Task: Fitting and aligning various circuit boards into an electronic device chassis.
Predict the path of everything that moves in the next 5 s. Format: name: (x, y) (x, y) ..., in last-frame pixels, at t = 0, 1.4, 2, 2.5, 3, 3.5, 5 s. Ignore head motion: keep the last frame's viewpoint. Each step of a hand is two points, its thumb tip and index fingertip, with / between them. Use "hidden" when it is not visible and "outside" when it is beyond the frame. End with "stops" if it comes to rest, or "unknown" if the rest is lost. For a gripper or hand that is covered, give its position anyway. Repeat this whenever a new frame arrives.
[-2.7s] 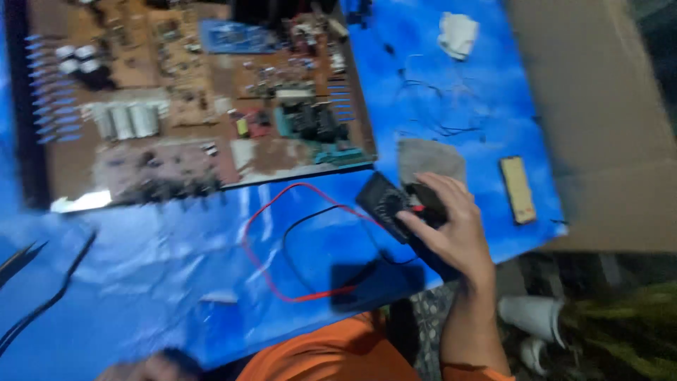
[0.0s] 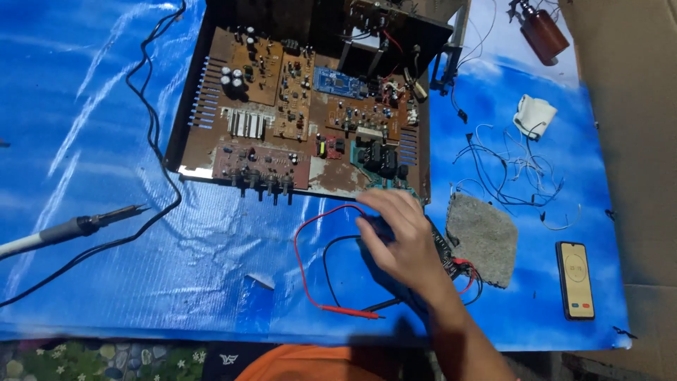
small red circuit board with yellow transformer: (330, 148) hidden (302, 170) (304, 92) (303, 105) (306, 106) (404, 68)
left hand: (22, 292)/(33, 310) (208, 261)/(211, 253) (205, 259)/(206, 252) (202, 258)/(203, 250) (202, 258)/(203, 250) (201, 257)/(202, 250) (207, 262)/(208, 255)
right hand: (361, 216)/(355, 196) (310, 150)/(313, 141) (307, 168)/(307, 162) (301, 74)/(313, 86) (294, 96)/(313, 94) (313, 124)/(305, 89) (401, 92)/(410, 47)

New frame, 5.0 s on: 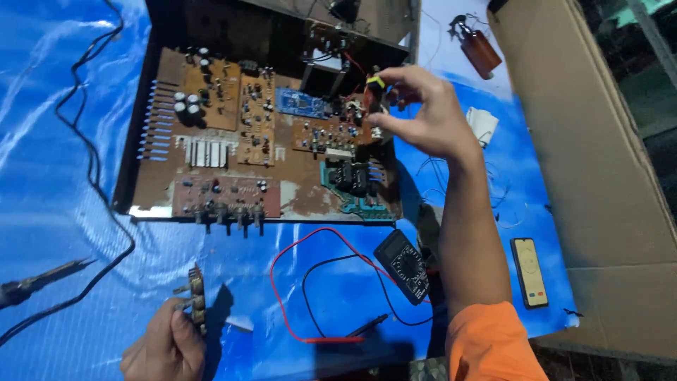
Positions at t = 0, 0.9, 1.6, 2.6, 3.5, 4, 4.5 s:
small red circuit board with yellow transformer: (373, 97) (350, 247) (392, 155) (377, 167) (377, 167) (380, 166) (370, 164)
narrow potentiometer board with white connector: (197, 300) hidden (179, 308) (171, 313) (188, 302) (193, 296) (272, 252)
right hand: (373, 120)/(378, 78) (356, 263)/(347, 228) (400, 171)/(398, 140) (390, 184)/(390, 175) (390, 181)/(388, 173) (396, 183)/(391, 163) (272, 332)/(262, 267)

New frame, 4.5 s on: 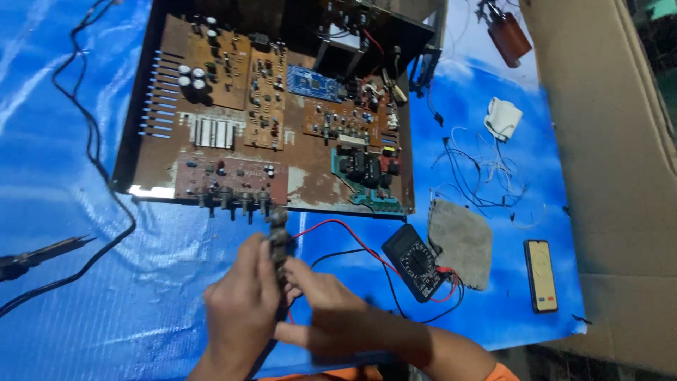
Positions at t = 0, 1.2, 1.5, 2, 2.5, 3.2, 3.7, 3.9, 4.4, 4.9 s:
narrow potentiometer board with white connector: (279, 250) (312, 165) (307, 166) (305, 165) (306, 170) (296, 177) (297, 179) (292, 178) (288, 181) (286, 178)
left hand: (259, 256)/(257, 238) (211, 274)/(211, 260) (211, 275)/(210, 260) (211, 274)/(210, 260) (211, 275)/(209, 260) (208, 275)/(207, 261) (208, 275)/(207, 261) (206, 276)/(206, 261) (206, 276)/(206, 261) (206, 247)/(164, 215)
right hand: (277, 335)/(268, 265) (311, 199)/(322, 164) (309, 201)/(318, 167) (320, 192)/(312, 160) (313, 186)/(308, 176) (312, 179)/(307, 160) (295, 165)/(298, 162) (291, 164)/(295, 162) (285, 169)/(287, 165) (284, 169)/(284, 164)

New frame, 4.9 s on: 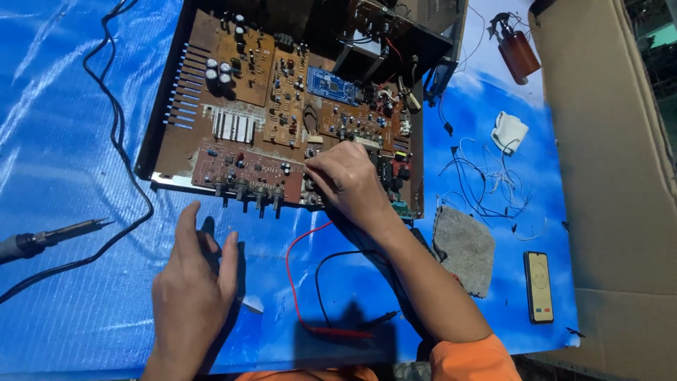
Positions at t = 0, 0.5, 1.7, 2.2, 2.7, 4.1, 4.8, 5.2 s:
left hand: (228, 241)/(191, 206) (220, 183)/(193, 192) (216, 164)/(200, 190) (214, 161)/(195, 173) (210, 163)/(200, 170) (186, 169)/(177, 165) (179, 175)/(177, 176) (178, 177)/(174, 166)
right hand: (309, 170)/(310, 165) (309, 167)/(306, 161) (297, 200)/(293, 168) (297, 200)/(293, 170) (290, 202)/(289, 175) (289, 194)/(289, 175) (284, 190)/(283, 163) (279, 196)/(281, 159)

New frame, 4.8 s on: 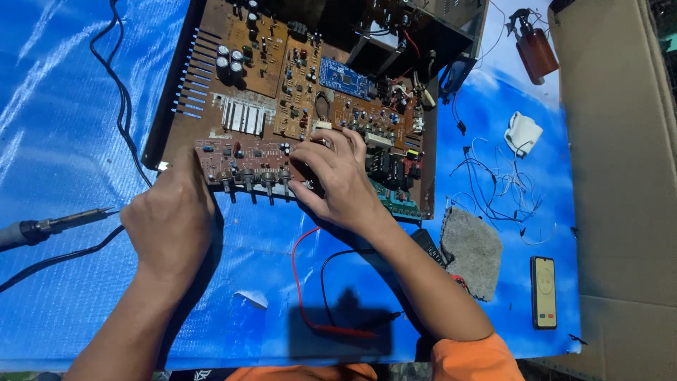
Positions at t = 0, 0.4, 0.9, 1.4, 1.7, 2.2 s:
narrow potentiometer board with white connector: (313, 167) (313, 167) (317, 166) (318, 164) (320, 163) (337, 169)
reddish-brown circuit board with four knobs: (244, 162) (248, 161) (249, 159) (252, 158) (254, 159) (264, 161)
left hand: (188, 162)/(185, 164) (187, 165)/(182, 153) (188, 162)/(186, 158) (190, 163)/(189, 149) (191, 161)/(190, 156) (184, 159)/(181, 149)
right hand: (293, 184)/(295, 156) (288, 189)/(292, 151) (309, 192)/(315, 148) (311, 191)/(317, 154) (314, 191)/(321, 155) (330, 197)/(332, 157)

